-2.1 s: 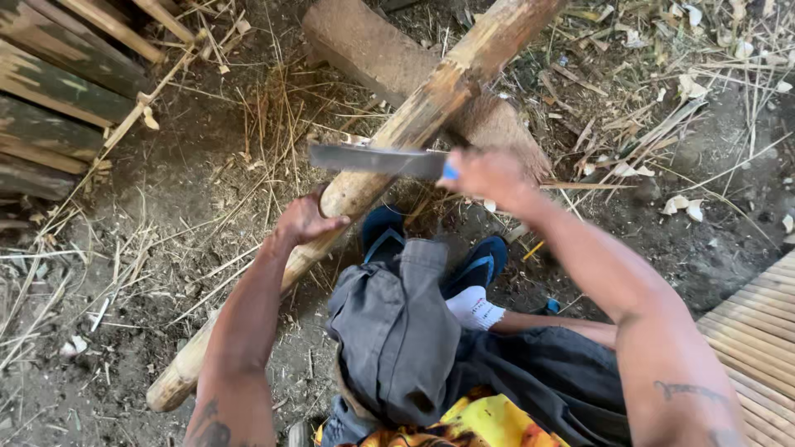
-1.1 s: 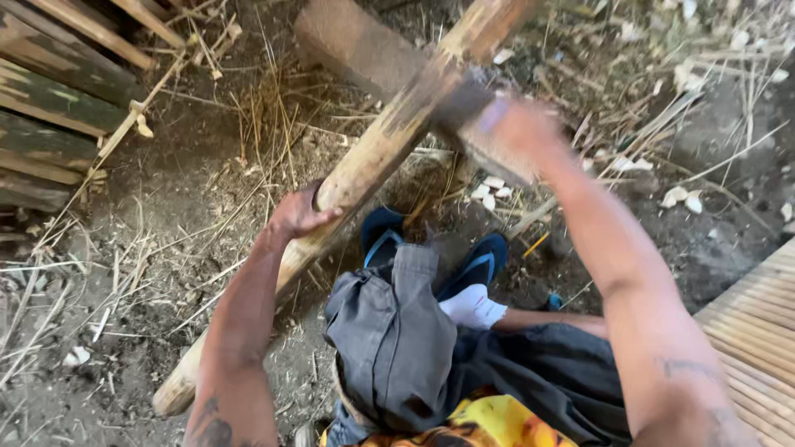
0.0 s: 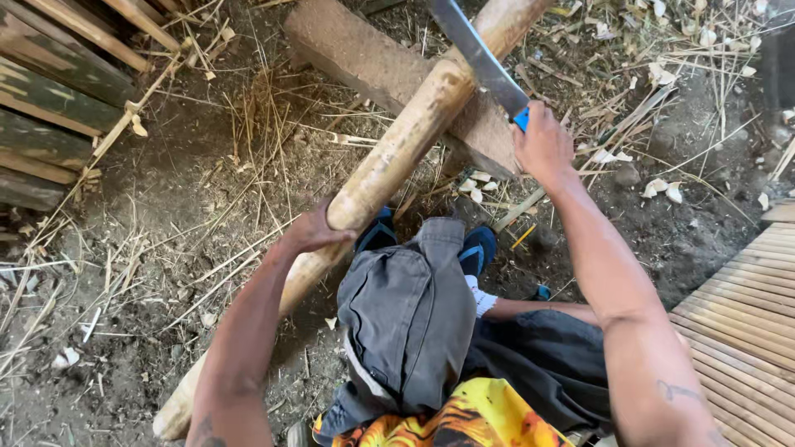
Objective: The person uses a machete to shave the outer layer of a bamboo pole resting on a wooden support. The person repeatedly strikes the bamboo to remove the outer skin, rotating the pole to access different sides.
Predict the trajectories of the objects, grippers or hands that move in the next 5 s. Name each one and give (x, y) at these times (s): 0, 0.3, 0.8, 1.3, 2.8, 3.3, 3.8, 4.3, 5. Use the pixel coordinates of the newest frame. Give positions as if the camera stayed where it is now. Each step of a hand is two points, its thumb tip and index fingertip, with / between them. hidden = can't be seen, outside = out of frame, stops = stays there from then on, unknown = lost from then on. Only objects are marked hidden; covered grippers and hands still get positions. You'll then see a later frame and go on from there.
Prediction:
machete with blue handle: (489, 72) (476, 79) (524, 42) (526, 60) (486, 97) (591, 51) (506, 89) (497, 93) (510, 74)
long bamboo pole: (352, 209) (351, 215) (354, 207) (354, 211) (353, 213) (359, 212) (350, 211) (339, 217) (317, 214)
left hand: (357, 236)/(330, 185) (360, 240)/(332, 189) (359, 241)/(331, 191) (362, 242)/(329, 195) (364, 243)/(335, 199) (363, 234)/(338, 195) (362, 233)/(339, 177) (350, 228)/(332, 192) (336, 240)/(305, 182)
right hand: (514, 128)/(531, 107) (495, 135)/(515, 123) (530, 102)/(549, 78) (543, 112)/(559, 93) (535, 123)/(540, 123) (593, 109)/(618, 98) (519, 150)/(542, 134) (518, 153)/(535, 135) (518, 102)/(527, 112)

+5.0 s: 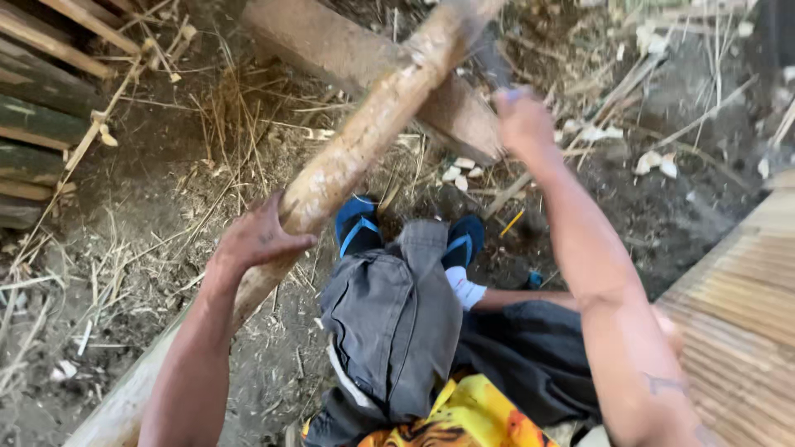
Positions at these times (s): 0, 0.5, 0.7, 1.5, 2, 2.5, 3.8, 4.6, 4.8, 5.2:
machete with blue handle: (489, 60) (433, 132) (439, 90) (522, 46) (473, 63) (447, 69) (494, 51) (493, 60) (444, 85) (446, 74)
long bamboo pole: (298, 217) (302, 219) (305, 220) (309, 223) (318, 228) (297, 215) (306, 224) (312, 219) (313, 215) (314, 210)
left hand: (318, 242)/(284, 185) (321, 251)/(287, 197) (326, 245)/(289, 188) (332, 251)/(291, 195) (322, 251)/(310, 216) (311, 240)/(289, 188) (325, 248)/(287, 194) (322, 250)/(296, 197) (324, 250)/(286, 192) (327, 247)/(293, 192)
right hand: (499, 89)/(510, 98) (464, 144)/(484, 139) (475, 131)/(495, 132) (517, 89)/(538, 99) (499, 114)/(521, 118) (475, 119)/(494, 118) (507, 83)/(528, 92) (511, 111)/(532, 116) (478, 131)/(500, 138) (480, 124)/(501, 121)

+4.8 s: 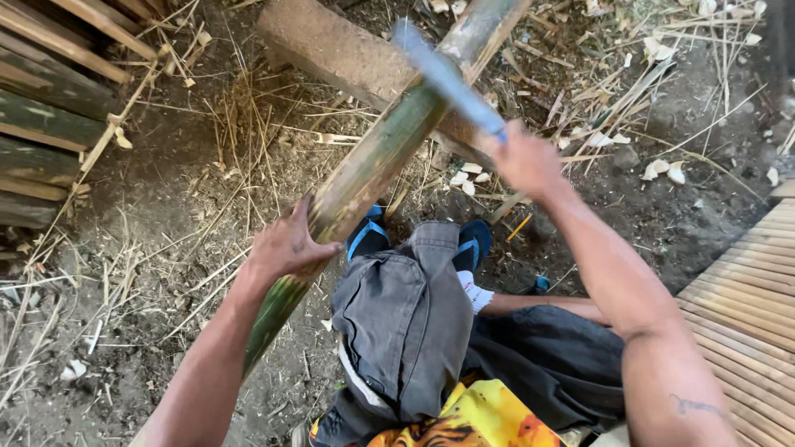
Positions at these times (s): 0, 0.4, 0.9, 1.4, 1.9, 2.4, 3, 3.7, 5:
machete with blue handle: (460, 92) (462, 82) (429, 116) (544, 54) (503, 57) (445, 117) (473, 86) (496, 70) (541, 67)
long bamboo pole: (329, 217) (330, 212) (332, 215) (337, 218) (340, 217) (315, 208) (324, 212) (330, 215) (308, 199)
left hand: (340, 252)/(303, 194) (343, 249)/(310, 194) (346, 246)/(311, 191) (348, 244)/(312, 191) (349, 250)/(313, 194) (331, 242)/(296, 188) (337, 249)/(300, 197) (343, 247)/(308, 200) (389, 145)/(378, 79)
right hand: (493, 138)/(513, 145) (495, 131)/(515, 128) (479, 146)/(495, 141) (537, 82)/(546, 101) (518, 97)/(534, 100) (478, 150)/(494, 149) (496, 123)/(520, 123) (518, 113)/(543, 116) (549, 126)/(575, 131)

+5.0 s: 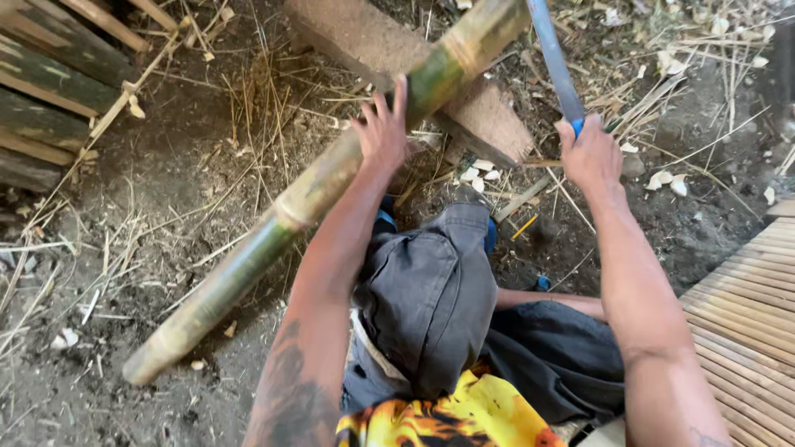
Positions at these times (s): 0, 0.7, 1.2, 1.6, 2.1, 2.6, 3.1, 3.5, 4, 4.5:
machete with blue handle: (558, 67) (510, 81) (499, 98) (438, 156) (527, 65) (519, 76) (518, 66) (470, 128) (477, 97) (439, 138)
long bamboo pole: (320, 184) (324, 223) (314, 223) (327, 213) (335, 208) (337, 203) (336, 202) (341, 203) (354, 205) (357, 204)
left hand: (403, 136)/(398, 69) (306, 283)/(279, 224) (369, 217)/(337, 161) (371, 215)/(339, 163) (372, 216)/(341, 167) (373, 214)/(340, 168) (371, 210)/(338, 163) (371, 216)/(340, 165) (381, 224)/(349, 171) (381, 220)/(349, 173)
right hand: (562, 125)/(587, 131) (529, 142)/(555, 134) (522, 156)/(543, 149) (489, 155)/(513, 147) (546, 101)/(565, 118) (536, 115)/(560, 118) (532, 110)/(556, 113) (514, 158)/(532, 149) (498, 146)/(526, 144) (475, 175)/(501, 158)

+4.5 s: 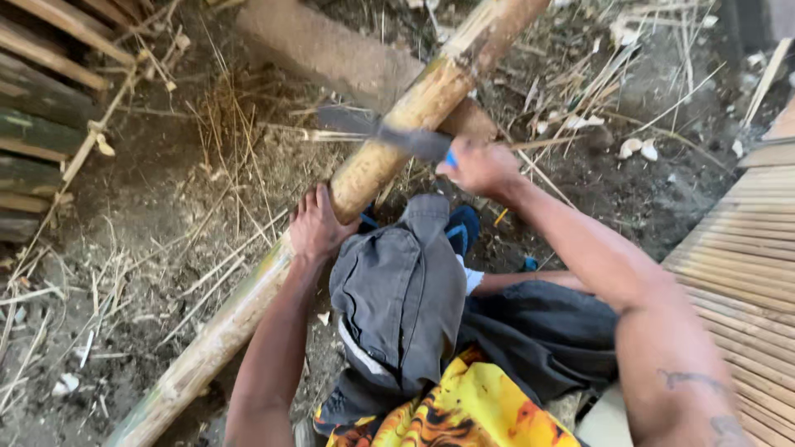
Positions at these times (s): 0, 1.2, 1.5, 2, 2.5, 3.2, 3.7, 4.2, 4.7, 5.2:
machete with blue handle: (404, 137) (585, 22) (592, 25) (468, 108) (421, 106) (403, 153) (489, 54) (435, 132) (531, 49) (480, 63)
left hand: (357, 225)/(319, 181) (358, 223)/(321, 179) (360, 228)/(325, 185) (358, 237)/(331, 193) (353, 233)/(312, 190) (345, 227)/(309, 190) (347, 231)/(309, 190) (345, 227)/(308, 189) (350, 233)/(311, 195) (358, 236)/(316, 197)
right hand: (444, 169)/(467, 149) (579, 54)/(612, 59) (589, 60)/(610, 71) (499, 144)/(528, 129) (450, 148)/(473, 138) (454, 158)/(476, 142) (514, 90)/(535, 100) (464, 157)/(477, 150) (531, 83)/(549, 100) (502, 109)/(518, 111)

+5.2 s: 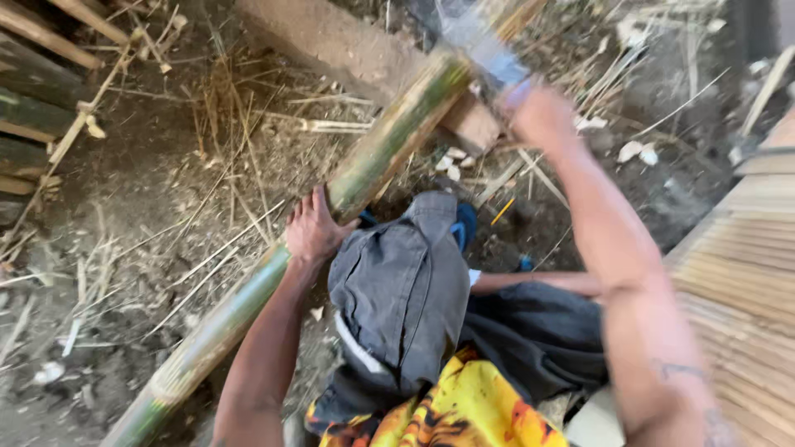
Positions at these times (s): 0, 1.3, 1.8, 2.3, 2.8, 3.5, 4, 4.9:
machete with blue handle: (487, 55) (500, 59) (543, 39) (532, 44) (480, 61) (493, 55) (410, 124) (500, 47)
left hand: (359, 227)/(318, 186) (347, 235)/(313, 185) (345, 232)/(310, 187) (351, 230)/(313, 186) (350, 232)/(311, 189) (352, 226)/(310, 186) (332, 225)/(298, 192) (343, 229)/(303, 188)
right hand: (508, 102)/(524, 106) (516, 114)/(549, 102) (535, 79)/(553, 97) (523, 80)/(541, 95) (506, 112)/(531, 107) (516, 97)/(547, 105) (447, 159)/(468, 152) (510, 87)/(531, 99)

